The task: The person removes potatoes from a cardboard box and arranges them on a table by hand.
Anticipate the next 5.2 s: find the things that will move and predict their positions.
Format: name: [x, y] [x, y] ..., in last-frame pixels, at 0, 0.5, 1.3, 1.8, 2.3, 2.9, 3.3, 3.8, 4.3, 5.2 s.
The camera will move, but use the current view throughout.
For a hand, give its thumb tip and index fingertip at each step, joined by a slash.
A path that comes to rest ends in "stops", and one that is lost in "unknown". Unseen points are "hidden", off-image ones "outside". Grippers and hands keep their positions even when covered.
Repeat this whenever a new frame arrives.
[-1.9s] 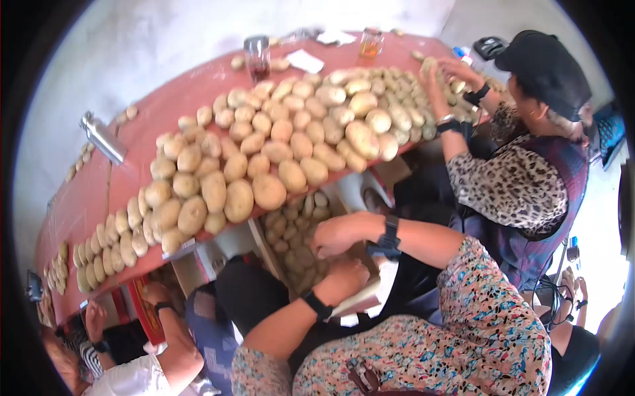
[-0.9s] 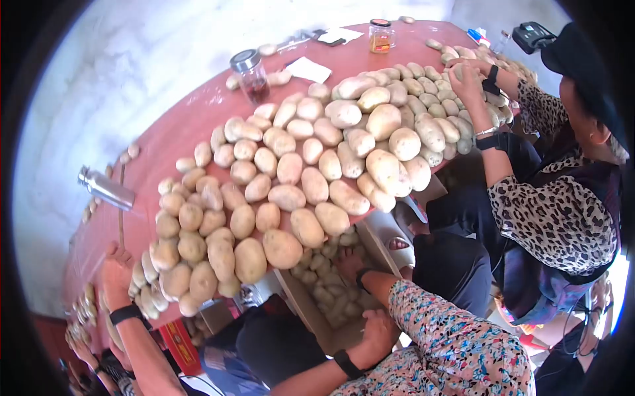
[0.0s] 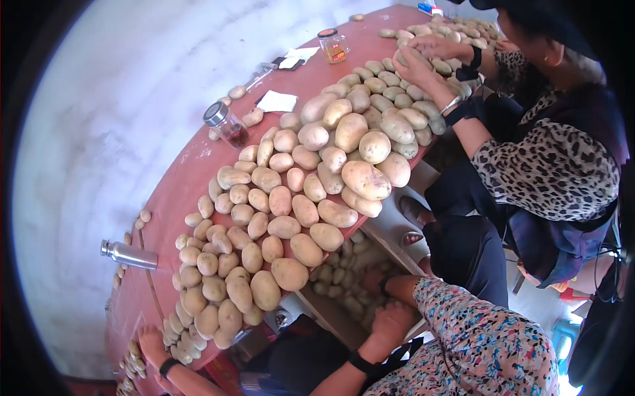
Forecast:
oval tan potato: hidden hidden [337, 214] [340, 204] [345, 201] [345, 201] [347, 205] stops
left hand: [404, 318]/[403, 312] [349, 293]/[349, 289] [345, 212]/[322, 200] [351, 201]/[331, 191] [359, 217]/[341, 197] [358, 221]/[343, 202] [351, 224]/[333, 204] [293, 240]/[291, 250] [268, 254]/[269, 264] [269, 255]/[270, 262]
right hand: [361, 272]/[361, 266] [378, 279]/[380, 275] [402, 116]/[393, 120] [390, 166]/[389, 158] [384, 181]/[381, 168] [385, 186]/[370, 165] [383, 195]/[376, 169] [361, 281]/[362, 274] [373, 277]/[370, 273] [363, 284]/[361, 280]

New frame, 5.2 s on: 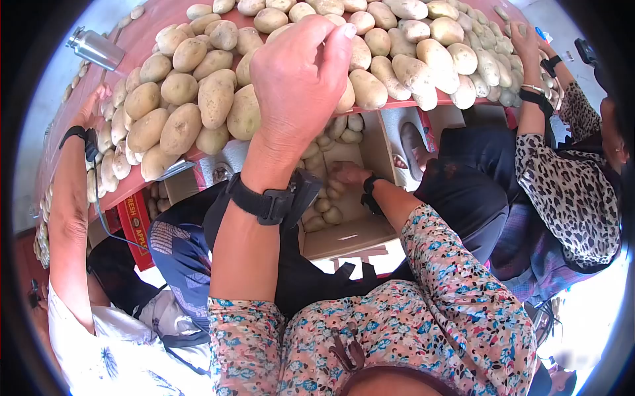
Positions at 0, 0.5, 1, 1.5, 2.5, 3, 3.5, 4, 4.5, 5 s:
long tan potato: hidden hidden [349, 197] [381, 81] [383, 66] [380, 64] stops
yellowish potato: hidden hidden [383, 194] [438, 117] [432, 31] [427, 40] [408, 37] [406, 40] stops
left hand: [347, 29]/[336, 42] [341, 27]/[340, 32] [356, 50]/[348, 53] [403, 78]/[395, 36] [402, 91]/[399, 47] [398, 93]/[389, 34] [383, 66]/[376, 30] [378, 59]/[372, 30] [328, 22]/[324, 19] [325, 23]/[320, 22]
right hand: [333, 175]/[331, 171] [297, 185]/[299, 180] [373, 214]/[343, 183] [432, 80]/[415, 57] [419, 44]/[432, 15] [449, 41]/[453, 22] [421, 55]/[424, 35] [433, 45]/[443, 31] [332, 187]/[328, 178] [314, 200]/[323, 190]

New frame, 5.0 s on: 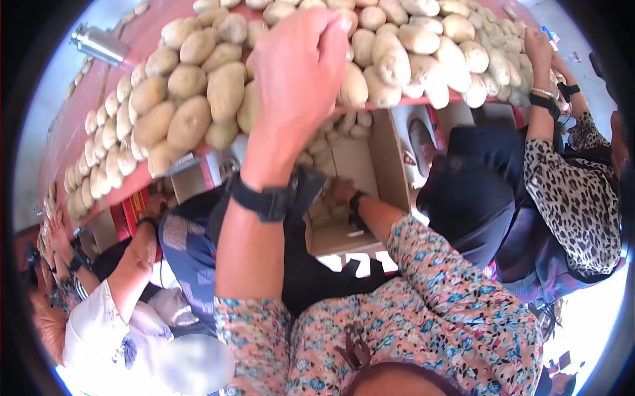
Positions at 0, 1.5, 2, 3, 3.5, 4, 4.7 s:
pale oval potato: hidden [387, 23] [381, 4] [379, 20] [371, 19] hidden hidden
pinkish oval potato: hidden [360, 89] [453, 39] [355, 10] [369, 23] stops
left hand: [341, 22]/[335, 19] outside/[388, 14] outside outside [381, 16]/[363, 9] [407, 62]/[400, 51] [385, 52]/[384, 46]
right hand: [321, 194]/[331, 184] [418, 10]/[379, 50] [533, 37]/[519, 29] [518, 16]/outside [525, 27]/[502, 18] [502, 92]/[467, 98] [337, 186]/[333, 180]

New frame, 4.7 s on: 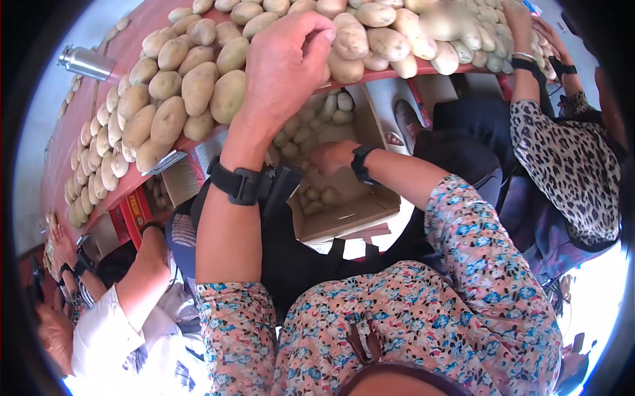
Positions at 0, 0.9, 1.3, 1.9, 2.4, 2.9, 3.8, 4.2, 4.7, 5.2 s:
handful of small potatoes: hidden hidden hidden [329, 186] [329, 179] [329, 165] outside outside outside outside
left hand: [330, 28]/[329, 23] [327, 30]/[330, 23] [337, 32]/[338, 30] [347, 34]/[348, 30] [337, 31]/[338, 25] outside outside/[294, 0] [298, 3]/[297, 4] [314, 6]/[312, 5] [315, 9]/[314, 8]
right hand: [322, 170]/[319, 165] [311, 178]/[308, 168] [323, 189]/[316, 179] [336, 194]/[319, 185] [325, 185]/[317, 174] [338, 193]/[316, 146] outside outside outside outside

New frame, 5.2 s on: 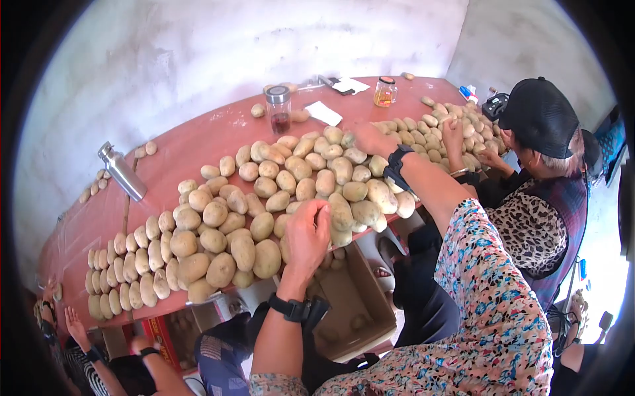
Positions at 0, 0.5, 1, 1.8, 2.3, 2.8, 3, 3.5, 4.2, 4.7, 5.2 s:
handful of greenish potatoes: hidden hidden hidden hidden hidden hidden hidden [339, 320] [304, 156] [313, 147] [313, 152]
left hand: [325, 207]/[324, 205] [314, 201]/[315, 201] [323, 210]/[320, 210] [328, 211]/[324, 214] [328, 210]/[328, 207] [342, 213]/[342, 212] [342, 211]/[340, 208] [323, 207]/[321, 206] [307, 200]/[308, 201] [311, 198]/[312, 200] [314, 199]/[315, 200]
right hand: [354, 138]/[343, 131] [379, 324]/[366, 318] [334, 314]/[333, 307] [339, 322]/[339, 320] [369, 226]/[363, 229] [445, 119]/[450, 118] [440, 119]/[445, 120] [347, 327]/[342, 317] [310, 167]/[308, 137] [311, 144]/[316, 129] [321, 135]/[311, 131]

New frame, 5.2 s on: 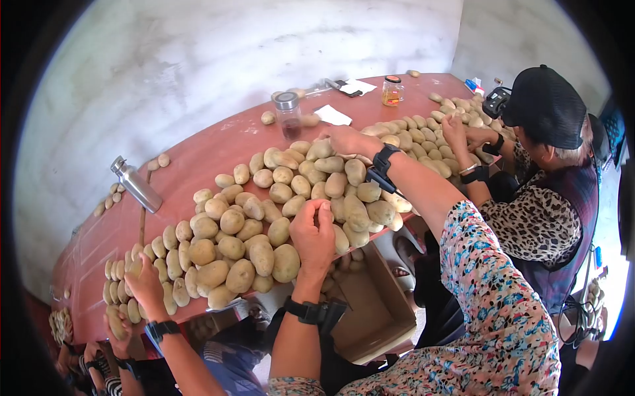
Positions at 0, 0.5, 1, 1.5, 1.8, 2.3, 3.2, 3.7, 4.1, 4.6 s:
pale oblong potato: hidden hidden hidden hidden hidden [355, 293] [348, 201] [328, 191] [334, 214] [337, 215]
pair of pale potatoes: hidden hidden hidden hidden hidden hidden [367, 174] [399, 163] [404, 168] [376, 174]
left hand: [326, 203]/[328, 204] [304, 200]/[314, 202] [297, 201]/[319, 204] [309, 198]/[324, 203] [319, 199]/[329, 205] [306, 200]/[317, 205] [361, 206]/[345, 181] [342, 189]/[320, 184] [336, 207]/[322, 206] [345, 213]/[325, 202]
right hand: [331, 139]/[321, 136] [364, 307]/[361, 299] [354, 347]/[353, 345] [352, 266]/[343, 257] [349, 264]/[335, 254] [349, 289]/[340, 267] [361, 181]/[359, 159] [400, 156]/[400, 148] [404, 161]/[404, 152] [373, 173]/[373, 157]

